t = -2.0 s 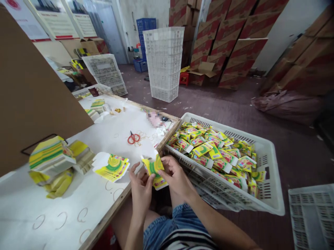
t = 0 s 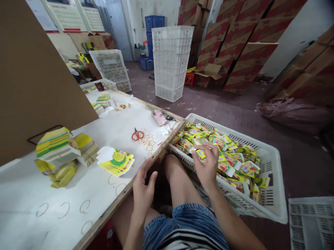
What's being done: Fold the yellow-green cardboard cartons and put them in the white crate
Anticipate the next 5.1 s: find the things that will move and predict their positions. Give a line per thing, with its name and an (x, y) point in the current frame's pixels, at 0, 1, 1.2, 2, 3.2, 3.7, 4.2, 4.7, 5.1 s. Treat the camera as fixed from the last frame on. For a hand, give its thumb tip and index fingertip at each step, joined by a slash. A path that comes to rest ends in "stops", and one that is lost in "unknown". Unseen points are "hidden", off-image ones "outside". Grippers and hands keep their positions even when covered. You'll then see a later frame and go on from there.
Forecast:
yellow-green cardboard carton: (117, 162) (143, 170) (151, 175) (157, 175) (161, 171) (158, 176) (161, 180) (165, 185) (168, 188)
left hand: (156, 172)/(151, 161) (133, 174)/(128, 165) (146, 180)/(148, 169) (156, 173)/(156, 167) (162, 178)/(160, 166) (156, 174)/(153, 170) (160, 180)/(153, 160) (164, 185)/(157, 174) (167, 186)/(160, 181)
right hand: (190, 153)/(189, 152) (148, 164)/(149, 160) (154, 169)/(153, 165) (157, 175)/(157, 172) (160, 171)/(160, 174) (162, 170)/(160, 176) (165, 171)/(162, 160) (165, 174)/(163, 170) (167, 173)/(166, 177)

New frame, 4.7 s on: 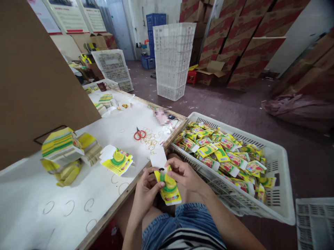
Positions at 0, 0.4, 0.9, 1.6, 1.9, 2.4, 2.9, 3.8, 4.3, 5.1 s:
yellow-green cardboard carton: (117, 160) (117, 160) (117, 160) (117, 160) (117, 160) (117, 160) (118, 159) (164, 174) (167, 177) (164, 183)
left hand: (167, 184)/(159, 173) (169, 186)/(162, 180) (169, 181)/(166, 168) (169, 180)/(164, 166) (171, 178)/(168, 167) (131, 167)/(122, 160) (126, 170)/(117, 162) (164, 174)/(163, 160) (162, 172)/(166, 166) (162, 175)/(166, 168)
right hand: (167, 173)/(165, 169) (169, 172)/(168, 176) (177, 162)/(172, 156) (168, 176)/(167, 165) (171, 168)/(168, 168) (179, 152)/(177, 150) (131, 157)/(131, 154) (167, 172)/(169, 164) (171, 179)/(168, 159) (170, 179)/(168, 165)

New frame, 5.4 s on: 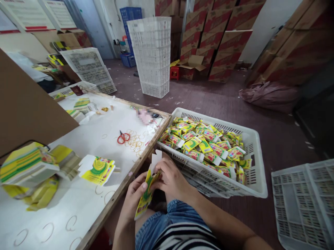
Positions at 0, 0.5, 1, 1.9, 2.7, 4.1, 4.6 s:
yellow-green cardboard carton: (148, 189) (147, 188) (149, 181) (157, 176) (154, 173) (162, 185) (160, 181)
left hand: (146, 183)/(153, 172) (149, 182)/(153, 170) (148, 174)/(147, 169) (161, 183)/(160, 172) (156, 175)/(154, 173) (160, 187)/(152, 170) (158, 182)/(155, 168)
right hand: (153, 184)/(154, 176) (152, 185)/(151, 180) (154, 175)/(154, 177) (159, 176)/(159, 181) (158, 171)/(160, 173) (162, 169)/(161, 176) (166, 171)/(158, 166)

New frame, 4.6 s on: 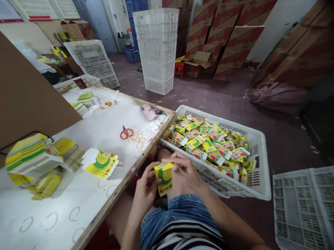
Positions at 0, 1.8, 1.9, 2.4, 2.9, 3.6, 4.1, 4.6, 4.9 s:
yellow-green cardboard carton: (101, 164) (101, 164) (101, 164) (102, 164) (128, 177) (152, 171) (165, 184) (164, 177) (164, 178)
right hand: (171, 169)/(161, 163) (175, 154)/(170, 153) (158, 154)/(154, 153) (114, 161)/(115, 157) (134, 171)/(137, 166) (155, 171)/(154, 154) (163, 169)/(163, 168) (166, 166)/(162, 160) (165, 171)/(163, 161)

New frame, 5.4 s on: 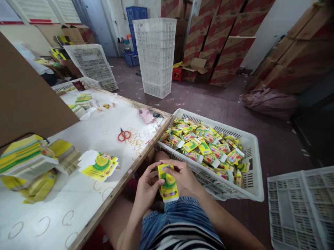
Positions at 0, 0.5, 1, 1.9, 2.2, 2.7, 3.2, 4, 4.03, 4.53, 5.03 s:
yellow-green cardboard carton: (100, 166) (100, 166) (130, 164) (147, 179) (145, 176) (153, 176) (161, 187) (158, 183) stops
left hand: (165, 178)/(161, 163) (112, 173)/(107, 168) (128, 184)/(131, 176) (142, 182)/(148, 168) (144, 175)/(144, 170) (150, 177)/(141, 161) (157, 187)/(149, 166) (155, 181)/(150, 164) stops
right hand: (165, 168)/(162, 162) (158, 159)/(157, 158) (145, 157)/(140, 161) (152, 173)/(152, 169) (149, 175)/(151, 174) (156, 174)/(155, 157) (160, 169)/(160, 174) (160, 166)/(159, 163) (161, 165)/(160, 162) (162, 169)/(155, 166) (158, 172)/(155, 164)

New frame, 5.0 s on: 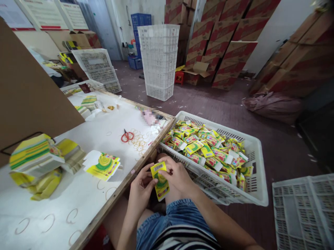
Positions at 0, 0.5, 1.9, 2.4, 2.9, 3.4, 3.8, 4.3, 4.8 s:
yellow-green cardboard carton: (103, 165) (103, 165) (103, 165) (99, 166) (123, 179) (141, 175) (148, 176) (160, 188) (165, 187)
right hand: (161, 172)/(158, 164) (161, 172)/(159, 164) (116, 166)/(124, 153) (109, 166)/(110, 161) (133, 174)/(135, 169) (146, 174)/(148, 175) (151, 179)/(151, 159) (162, 173)/(156, 169) (165, 169)/(163, 169)

